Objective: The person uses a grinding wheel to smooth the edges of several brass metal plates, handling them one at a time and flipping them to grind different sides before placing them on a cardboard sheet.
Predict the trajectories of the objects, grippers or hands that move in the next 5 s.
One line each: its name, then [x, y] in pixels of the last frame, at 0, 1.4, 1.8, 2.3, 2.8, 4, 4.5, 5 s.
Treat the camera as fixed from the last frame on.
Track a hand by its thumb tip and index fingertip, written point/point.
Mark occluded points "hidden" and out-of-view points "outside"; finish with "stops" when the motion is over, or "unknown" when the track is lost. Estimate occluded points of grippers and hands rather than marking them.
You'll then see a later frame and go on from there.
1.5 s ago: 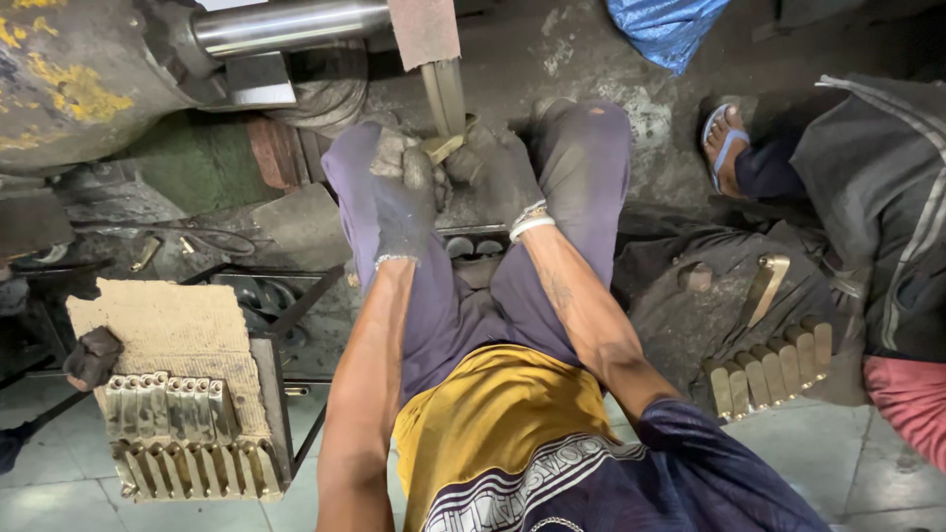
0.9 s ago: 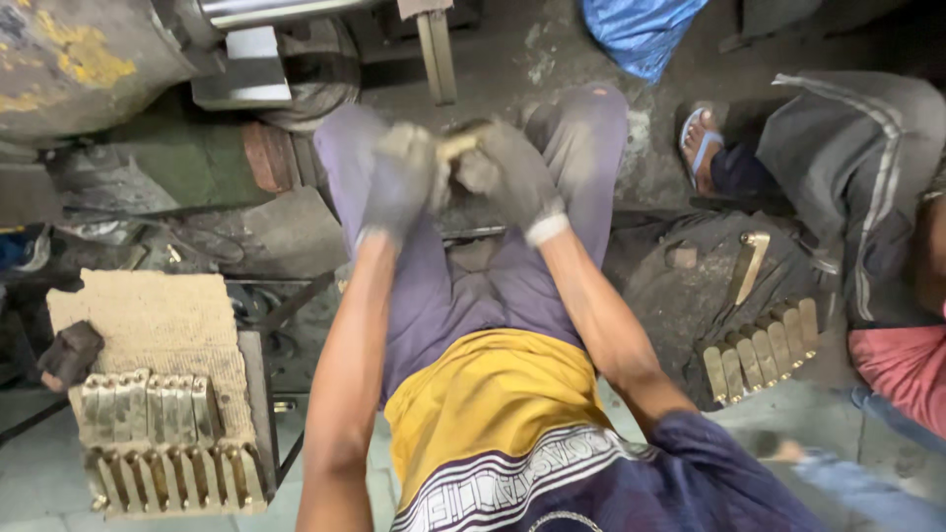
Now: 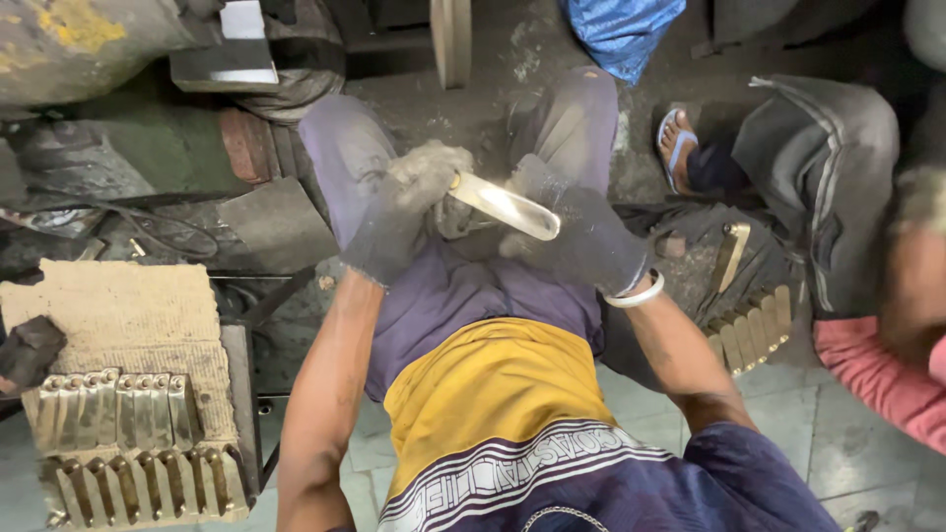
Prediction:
brass handle plate: [504, 205] [480, 105] [485, 104] [489, 108] [486, 108] [525, 202] [557, 185] [525, 210]
left hand: [449, 175]/[462, 167] [458, 119]/[463, 111] [470, 116]/[476, 111] [473, 117]/[477, 109] [464, 125]/[467, 118] [489, 164]/[511, 141] [496, 241]/[504, 232] [502, 209]/[512, 175]
right hand: [503, 255]/[509, 183] [462, 120]/[475, 93] [470, 118]/[483, 95] [476, 124]/[482, 107] [468, 114]/[484, 117] [513, 239]/[522, 189] [541, 237]/[529, 216] [545, 258]/[543, 205]

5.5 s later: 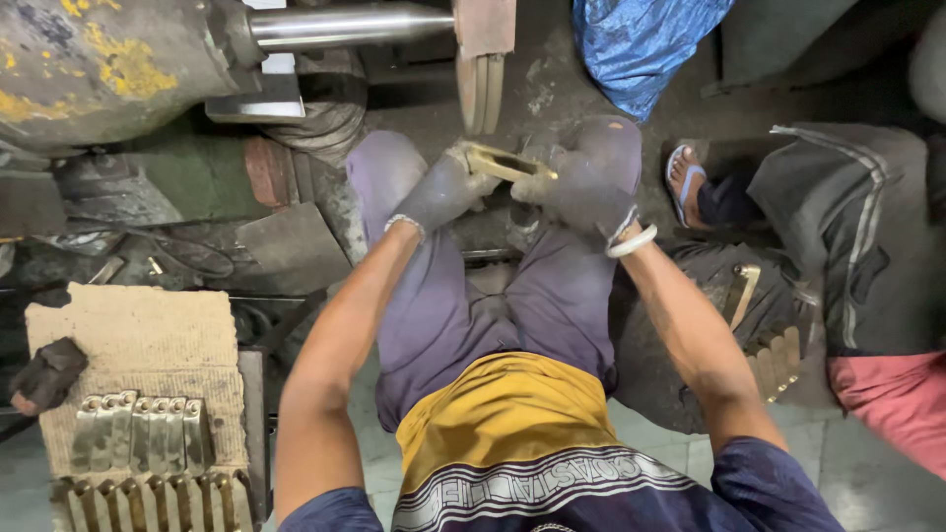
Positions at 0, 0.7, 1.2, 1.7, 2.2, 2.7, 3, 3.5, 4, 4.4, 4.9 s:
brass handle plate: [510, 164] [494, 150] [508, 148] [506, 151] [509, 149] [500, 143] [481, 141] [519, 276] [550, 272] [507, 198] [494, 149]
left hand: [498, 178]/[502, 175] [494, 152]/[489, 145] [496, 149]/[490, 145] [490, 154]/[496, 153] [495, 150]/[492, 146] [488, 148]/[486, 142] [473, 141]/[474, 142] [517, 248]/[525, 230] [558, 242]/[557, 226] [505, 194]/[506, 184] [504, 156]/[506, 141]
right hand: [518, 193]/[519, 179] [507, 166]/[519, 161] [506, 168]/[506, 144] [500, 163]/[519, 162] [502, 165]/[517, 155] [484, 155]/[516, 145] [480, 162]/[511, 178] [502, 328]/[527, 264] [527, 326]/[560, 261] [499, 248]/[495, 220] [480, 173]/[480, 155]

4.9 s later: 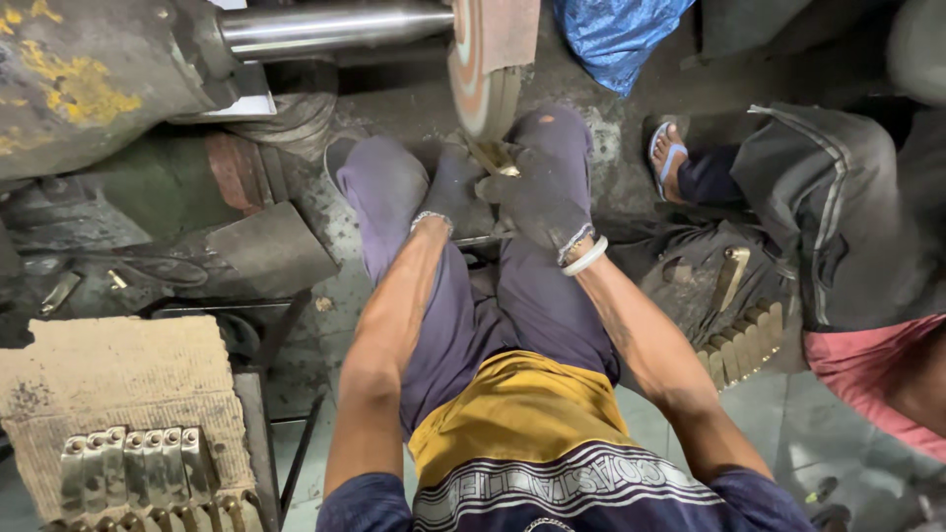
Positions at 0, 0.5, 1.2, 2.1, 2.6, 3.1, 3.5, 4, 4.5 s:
brass handle plate: [491, 154] [488, 149] [494, 196] [497, 204] [479, 186] [474, 172] [445, 173] [461, 180] [492, 232]
small brown polishing compound block: [678, 275] [678, 275] [678, 275] [678, 275] [699, 266] [558, 185] [489, 170] [683, 178] [677, 291]
left hand: [498, 156]/[499, 140] [492, 147]/[491, 130] [474, 182]/[483, 175] [466, 208]/[470, 195] [460, 190]/[462, 179] [440, 177]/[443, 163] [431, 175]/[427, 163] [432, 182]/[433, 165] [447, 242]/[462, 222]
right hand: [483, 187]/[480, 165] [474, 173]/[483, 181] [496, 247]/[492, 216] [708, 290]/[718, 281] [687, 288]/[710, 265] [584, 199]/[584, 218] [488, 199]/[476, 186] [670, 217]/[661, 200] [689, 301]/[697, 293]

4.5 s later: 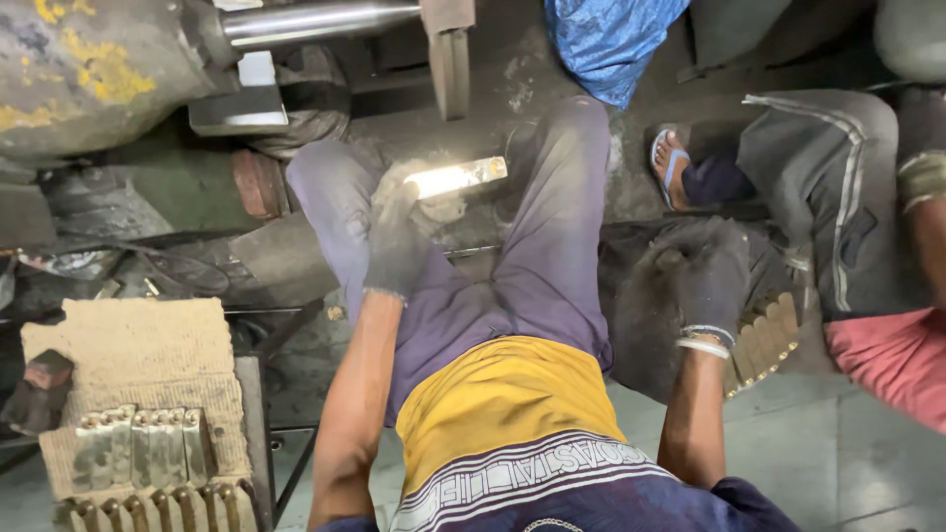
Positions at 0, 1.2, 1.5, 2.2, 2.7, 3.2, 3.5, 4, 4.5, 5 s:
brass handle plate: [455, 177] [442, 142] [446, 138] [470, 129] [453, 138] [465, 131] [460, 128] [461, 125] [459, 127] [459, 119]
left hand: [413, 185]/[428, 168] [435, 164]/[420, 157] [441, 151]/[422, 141] [469, 141]/[459, 132] [452, 143]/[439, 144] [470, 132]/[453, 131] [465, 129]/[446, 124] [468, 130]/[454, 129] [472, 123]/[453, 121] [468, 124]/[450, 122]
right hand: [672, 258]/[678, 249] [453, 147]/[440, 143] [458, 143]/[444, 142] [480, 133]/[465, 130] [458, 144]/[447, 150] [472, 139]/[459, 144] [466, 135]/[453, 142] [467, 129]/[452, 135] [452, 158]/[450, 152] [461, 142]/[445, 141]

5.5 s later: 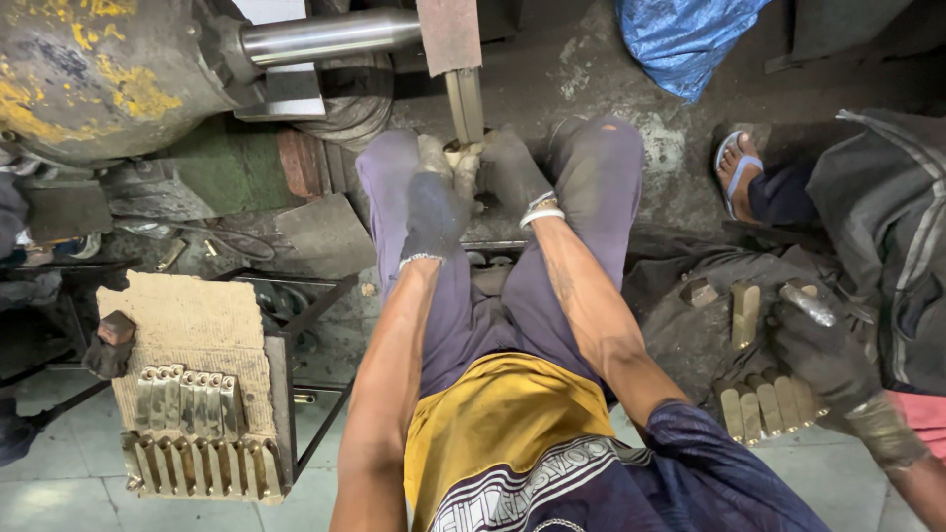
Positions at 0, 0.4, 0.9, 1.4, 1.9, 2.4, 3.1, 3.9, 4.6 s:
brass handle plate: [463, 149] [468, 151] [474, 284] [435, 306] [433, 311] [440, 237] [453, 164] [458, 154] [434, 240]
left hand: [473, 153]/[458, 149] [475, 147]/[450, 144] [460, 317]/[441, 286] [415, 333]/[397, 300] [403, 293]/[409, 278] [447, 213]/[453, 205] [460, 144]/[475, 141] [456, 131]/[480, 134] [434, 219]/[448, 191]
right hand: [468, 150]/[457, 155] [480, 156]/[469, 173] [486, 257]/[496, 234] [457, 305]/[458, 262] [466, 372]/[462, 364] [429, 289]/[422, 274] [424, 190]/[417, 196] [436, 163]/[426, 170] [414, 309]/[409, 287]

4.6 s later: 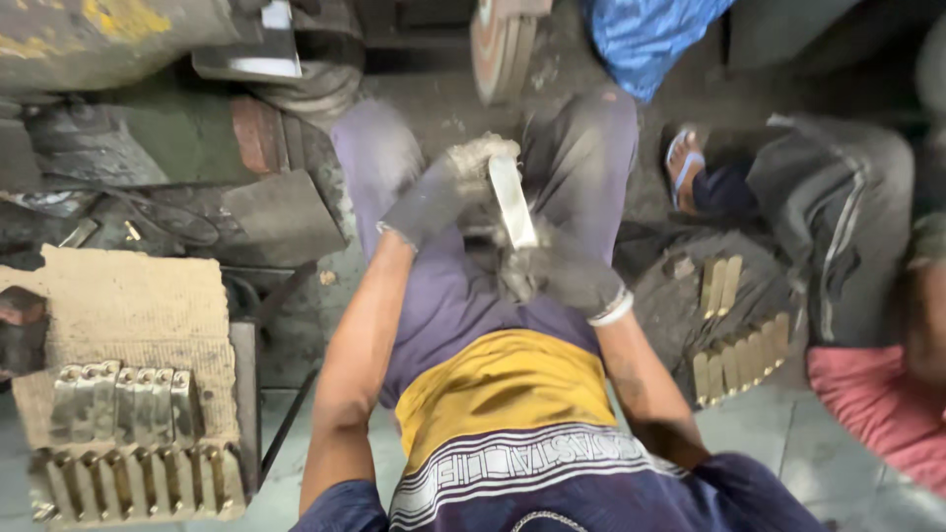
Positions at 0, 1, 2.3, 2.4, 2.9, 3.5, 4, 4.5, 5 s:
brass handle plate: [511, 201] [586, 250] [498, 143] [499, 141] [501, 135] [501, 136] [500, 140] [512, 190] [529, 266]
left hand: [495, 186]/[513, 158] [478, 234]/[482, 240] [486, 130]/[498, 131] [490, 127]/[501, 128] [499, 131]/[508, 119] [501, 119]/[508, 113] [501, 123]/[508, 116] [475, 132]/[480, 126] [529, 226]/[547, 207]
right hand: [510, 263]/[497, 244] [572, 317]/[553, 264] [478, 169]/[482, 174] [478, 164]/[480, 172] [475, 144]/[478, 148] [477, 133]/[483, 134] [470, 147]/[473, 143] [478, 121]/[479, 132] [501, 352]/[503, 250]

